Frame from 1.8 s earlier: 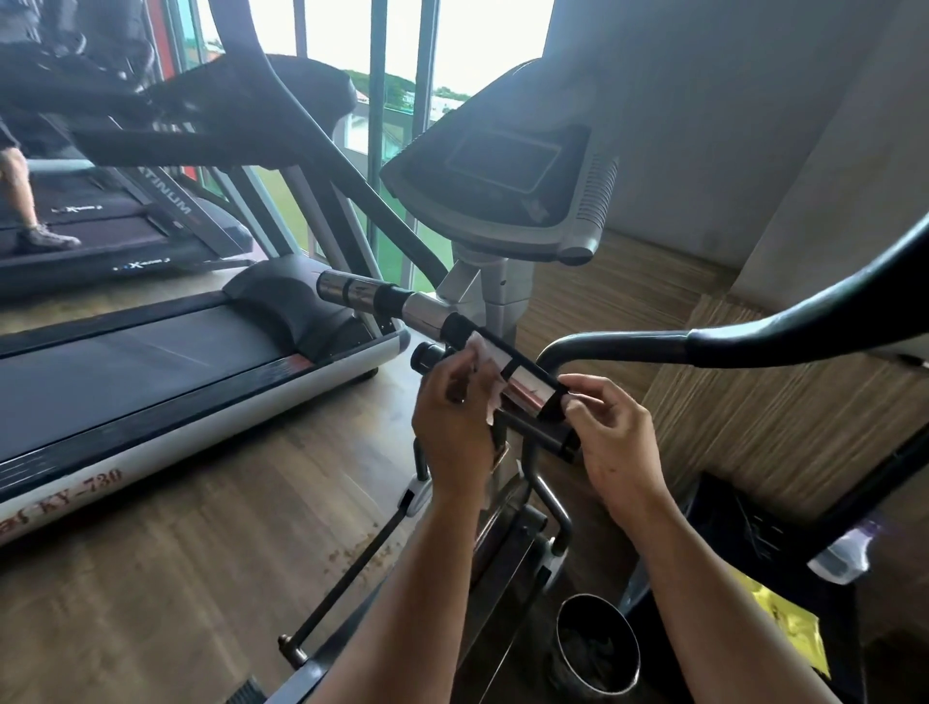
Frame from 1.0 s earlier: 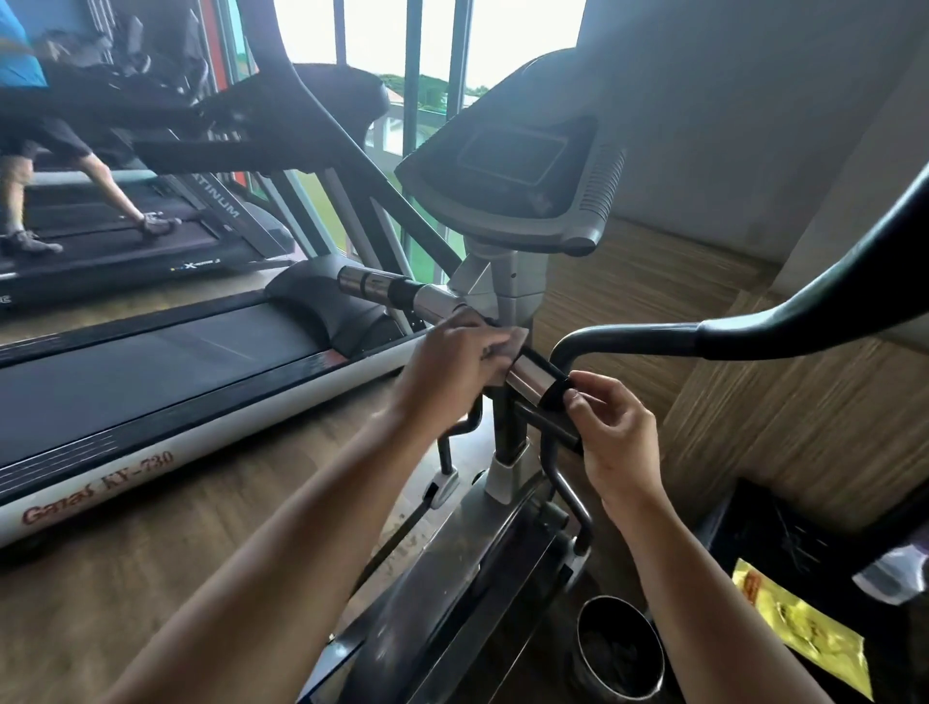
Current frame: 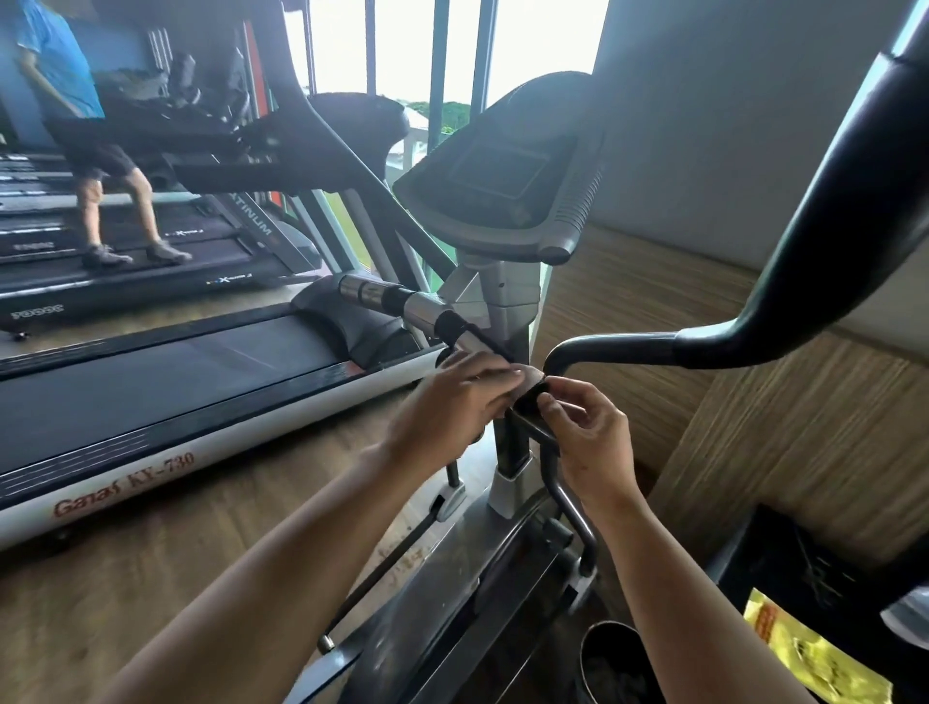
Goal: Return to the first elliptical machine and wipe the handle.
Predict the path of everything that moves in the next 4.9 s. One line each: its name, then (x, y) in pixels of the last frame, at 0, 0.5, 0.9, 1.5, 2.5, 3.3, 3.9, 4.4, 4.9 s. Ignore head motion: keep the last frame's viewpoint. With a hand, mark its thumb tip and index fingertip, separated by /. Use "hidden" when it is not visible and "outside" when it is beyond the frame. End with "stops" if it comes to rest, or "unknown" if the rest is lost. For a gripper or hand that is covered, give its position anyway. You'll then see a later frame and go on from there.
white wet wipe: (525, 379) (534, 390) (450, 328) (365, 295) (385, 292) (339, 286) (360, 302) (341, 282) (344, 279)
left hand: (504, 404)/(521, 373) (520, 399)/(523, 376) (439, 345)/(446, 317) (356, 307)/(360, 287) (378, 310)/(383, 279) (358, 296)/(345, 286) (363, 299)/(354, 296) (340, 281)/(337, 277) (345, 303)/(345, 268)
right hand: (545, 398)/(544, 382) (543, 398)/(544, 383) (544, 392)/(545, 376) (423, 323)/(429, 312) (404, 314)/(406, 285) stops

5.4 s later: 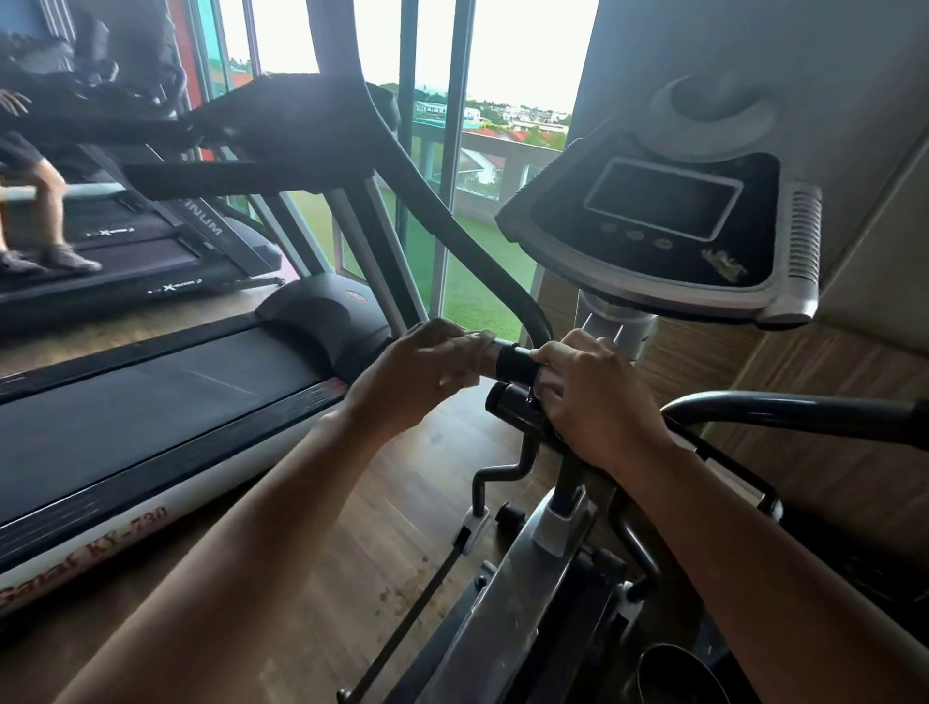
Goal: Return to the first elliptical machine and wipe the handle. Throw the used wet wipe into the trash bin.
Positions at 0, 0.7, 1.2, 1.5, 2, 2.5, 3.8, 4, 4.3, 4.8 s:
white wet wipe: (480, 348) (482, 348) (498, 344) (461, 339) (426, 332) (408, 475) outside outside outside outside
left hand: (465, 379)/(478, 332) (464, 366)/(488, 331) (479, 376)/(493, 338) (452, 363)/(459, 325) (408, 357)/(422, 328) (432, 435)/(433, 418) outside outside outside outside
right hand: (541, 379)/(532, 344) (541, 374)/(531, 342) (542, 374)/(532, 341) (545, 373)/(532, 346) (547, 379)/(536, 350) (594, 482)/(585, 460) outside outside outside outside

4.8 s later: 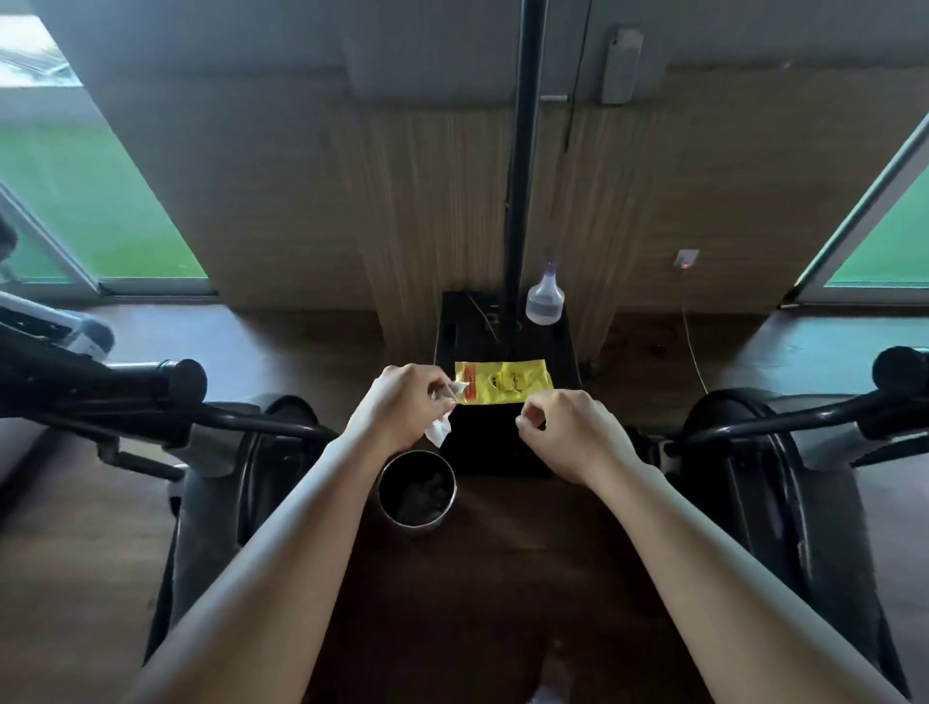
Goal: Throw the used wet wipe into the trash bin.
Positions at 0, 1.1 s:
white wet wipe: (441, 418) (407, 436)
left hand: (448, 399)/(451, 402) (400, 422)/(403, 431)
right hand: (519, 413)/(525, 424) (445, 403)/(448, 410)

